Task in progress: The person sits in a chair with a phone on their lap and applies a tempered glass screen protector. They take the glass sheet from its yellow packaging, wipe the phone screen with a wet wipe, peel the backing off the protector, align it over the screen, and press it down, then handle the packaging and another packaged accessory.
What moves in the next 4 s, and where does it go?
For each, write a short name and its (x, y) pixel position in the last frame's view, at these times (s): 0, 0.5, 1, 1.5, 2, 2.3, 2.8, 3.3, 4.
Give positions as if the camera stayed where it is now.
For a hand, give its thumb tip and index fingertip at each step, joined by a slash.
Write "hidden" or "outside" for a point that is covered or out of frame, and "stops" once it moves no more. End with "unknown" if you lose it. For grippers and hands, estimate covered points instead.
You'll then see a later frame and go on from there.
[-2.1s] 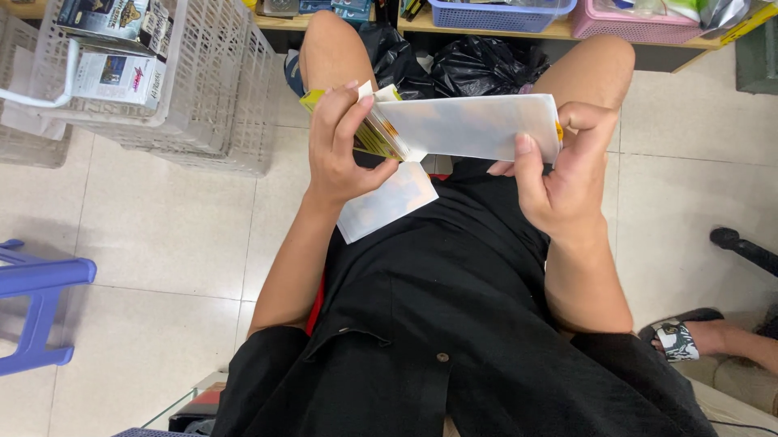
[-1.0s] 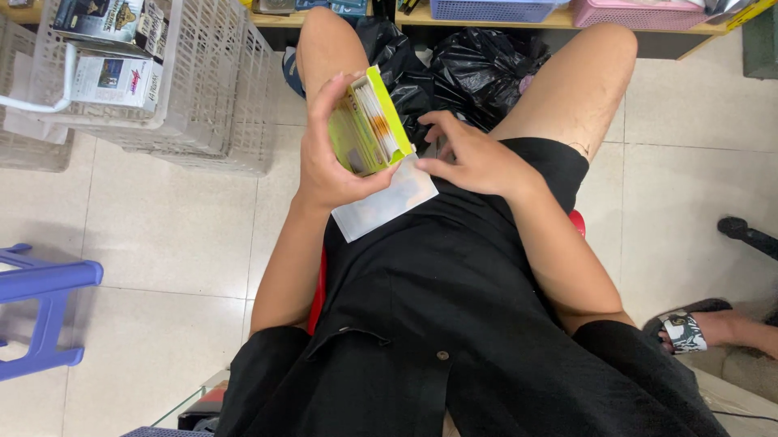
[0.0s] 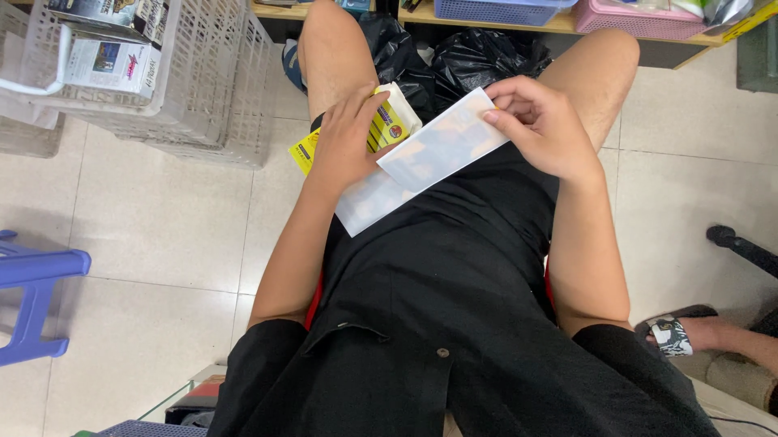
yellow screen protector box: (359, 136) (334, 139) stops
translucent white sleeve: (444, 141) (417, 205) (422, 202) (420, 175) (416, 196) (351, 125) (331, 116) (345, 117) (420, 158)
yellow tiger-print glass screen protector: hidden hidden (468, 173) (495, 218) (458, 191) (409, 141) (388, 129) (397, 136) (455, 181)
left hand: (398, 149)/(385, 93) (421, 246)/(466, 191) (434, 229)/(471, 189) (418, 164)/(458, 130) (428, 206)/(483, 169) (364, 145)/(441, 124) (340, 120)/(414, 101) (352, 133)/(401, 113) (423, 162)/(469, 177)
right hand: (485, 115)/(481, 98) (450, 185)/(455, 176) (481, 155)/(491, 153) (550, 136)/(539, 136) (506, 119)/(500, 124) (495, 179)/(493, 94) (391, 262)/(361, 224) (413, 242)/(370, 182) (520, 112)/(475, 45)

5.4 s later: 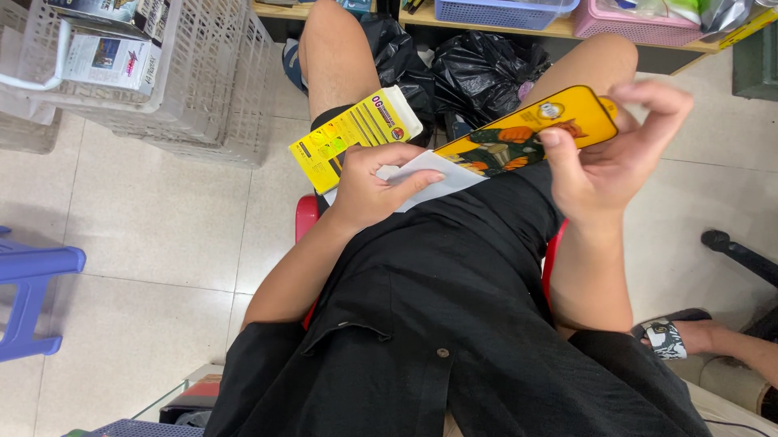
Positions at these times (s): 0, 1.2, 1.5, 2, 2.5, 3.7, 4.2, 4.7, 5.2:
yellow screen protector box: (353, 134) (385, 122) (379, 127) (375, 138) (388, 155) (369, 132) (370, 129) (359, 136) (359, 136)
translucent white sleeve: (435, 180) (481, 105) (493, 150) (486, 157) (448, 139) hidden hidden hidden hidden
translucent white sleeve: (393, 191) (393, 191) (393, 191) (393, 191) (393, 191) (401, 182) (443, 161) (456, 215) (454, 212)
left hand: (437, 179)/(432, 164) (395, 151)/(385, 85) (399, 146)/(377, 96) (406, 157)/(379, 115) (419, 184)/(399, 110) (396, 153)/(382, 88) (401, 145)/(384, 100) (458, 242)/(492, 187) (454, 244)/(478, 200)
right hand: (552, 119)/(631, 85) (536, 135)/(563, 124) (558, 182)/(600, 170) (543, 171)/(575, 163) (519, 201)/(498, 113) (432, 162)/(432, 157) (491, 125)/(498, 112) (481, 207)/(494, 192) (483, 206)/(484, 195)

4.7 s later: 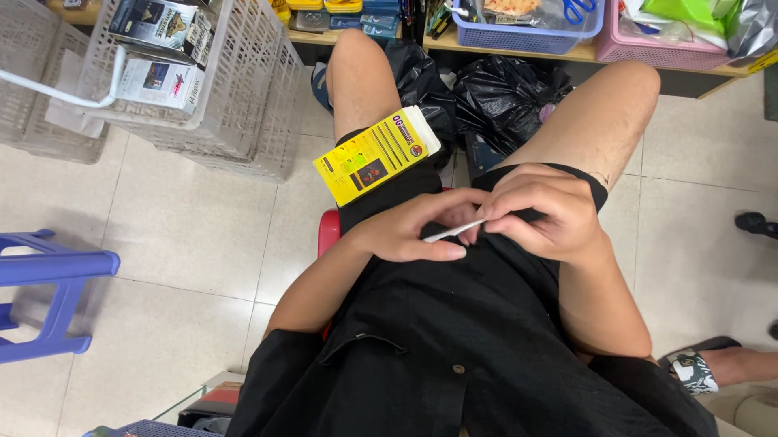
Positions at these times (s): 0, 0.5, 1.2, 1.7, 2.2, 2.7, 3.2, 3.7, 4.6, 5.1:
translucent white sleeve: (456, 229) (453, 227) (425, 175) (432, 197) (356, 128) (372, 133) (419, 152) (442, 182) (450, 197) (439, 197)
yellow tiger-print glass screen protector: hidden hidden (547, 265) (458, 213) (401, 159) (413, 160) (450, 188) (472, 195) (569, 169) (553, 165)
left hand: (460, 257)/(495, 205) (456, 258)/(481, 217) (425, 173)/(463, 158) (428, 225)/(484, 181) (360, 142)/(432, 128) (371, 147)/(440, 127) (417, 172)/(468, 182) (445, 200)/(471, 178) (436, 191)/(433, 178) (430, 184)/(428, 168)
right hand: (482, 223)/(494, 209) (485, 222)/(485, 212) (604, 193)/(590, 184) (500, 157)/(497, 154) (391, 290)/(367, 251) (405, 272)/(377, 232) (485, 208)/(437, 153) (491, 174)/(494, 135) (641, 169)/(709, 152) (619, 158)/(675, 138)

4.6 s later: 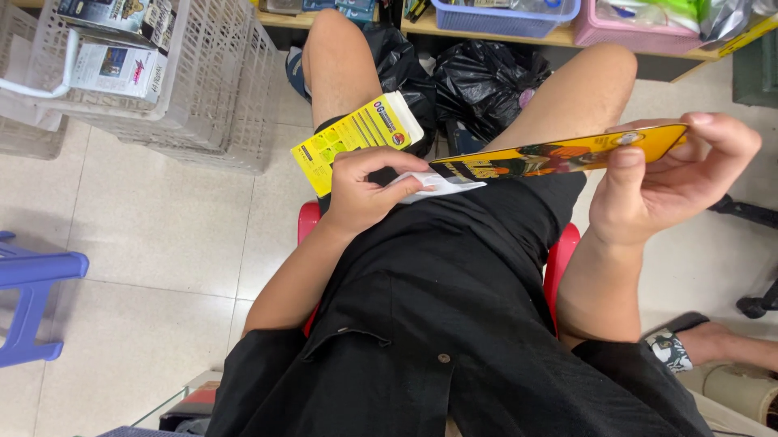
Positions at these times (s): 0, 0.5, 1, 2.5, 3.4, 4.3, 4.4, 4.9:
yellow screen protector box: (355, 136) (355, 136) (355, 136) (355, 136) (389, 144) (388, 155) (382, 150) (393, 158)
translucent white sleeve: (438, 185) (426, 185) (429, 185) (409, 188) (501, 117) (479, 136) (477, 142) (495, 164)
yellow tiger-print glass screen protector: (557, 154) (541, 151) (540, 147) hidden hidden hidden hidden hidden
left hand: (423, 179)/(420, 165) (417, 171)/(415, 154) (419, 170)/(420, 155) (407, 155)/(400, 133) (411, 163)/(394, 95) (412, 167)/(389, 126) (406, 169)/(383, 111) (419, 181)/(402, 108)
right hand: (629, 154)/(695, 136) (607, 143)/(662, 122) (596, 129)/(652, 111) (432, 190)/(423, 159) (566, 129)/(596, 119) (534, 145)/(569, 142) (529, 151)/(566, 147) (550, 172)/(568, 136)

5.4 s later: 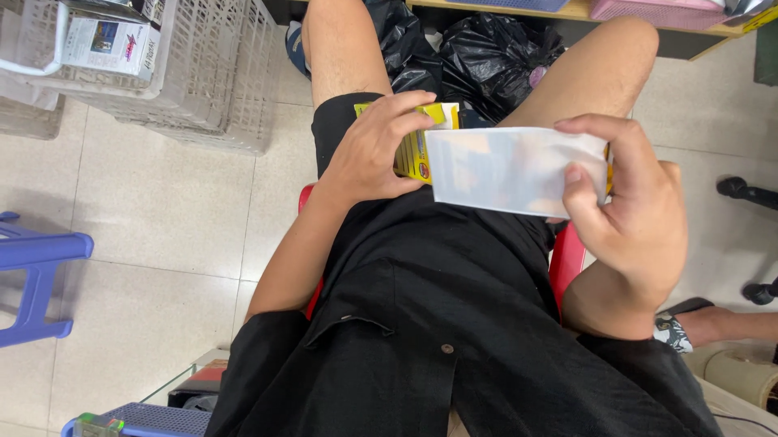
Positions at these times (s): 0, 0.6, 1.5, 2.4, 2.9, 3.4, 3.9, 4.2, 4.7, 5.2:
yellow screen protector box: (411, 146) (409, 146) (414, 153) (417, 160) (412, 160) (410, 187) (413, 192) (414, 188) (409, 189) (407, 191)
translucent white sleeve: (515, 170) (514, 161) (530, 161) (449, 165) hidden hidden hidden hidden hidden hidden
left hand: (434, 173)/(426, 118) (432, 173)/(430, 93) (429, 180)/(431, 122) (438, 190)/(439, 114) (431, 216)/(418, 108) (426, 226)/(403, 147) (431, 227)/(417, 165) (433, 230)/(423, 171) (427, 226)/(413, 177) (424, 228)/(412, 179)
right hand: (576, 170)/(572, 137) (564, 168)/(577, 136) (592, 161)/(592, 127) (492, 201)/(498, 108) (431, 209)/(431, 170) (421, 226)/(420, 195) (419, 220)/(431, 182) (427, 223)/(433, 179) (419, 235)/(419, 182) (419, 230)/(417, 181)

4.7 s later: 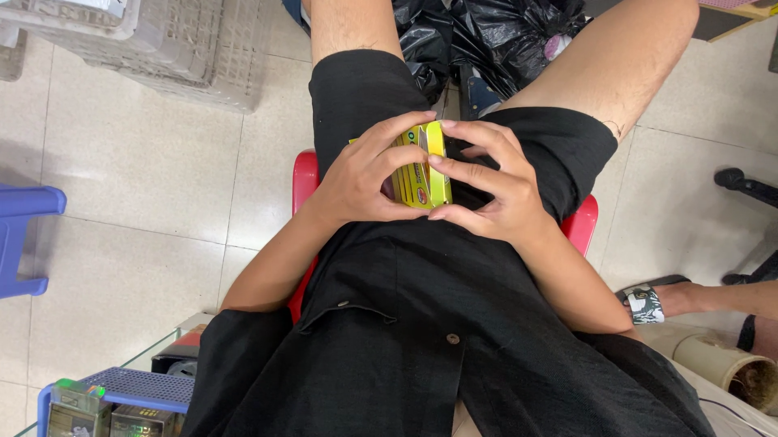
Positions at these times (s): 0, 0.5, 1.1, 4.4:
left hand: (434, 206)/(424, 154) (430, 208)/(423, 155) (436, 208)/(421, 133) outside
right hand: (426, 216)/(431, 159) (426, 212)/(428, 158) (430, 192)/(431, 157) outside

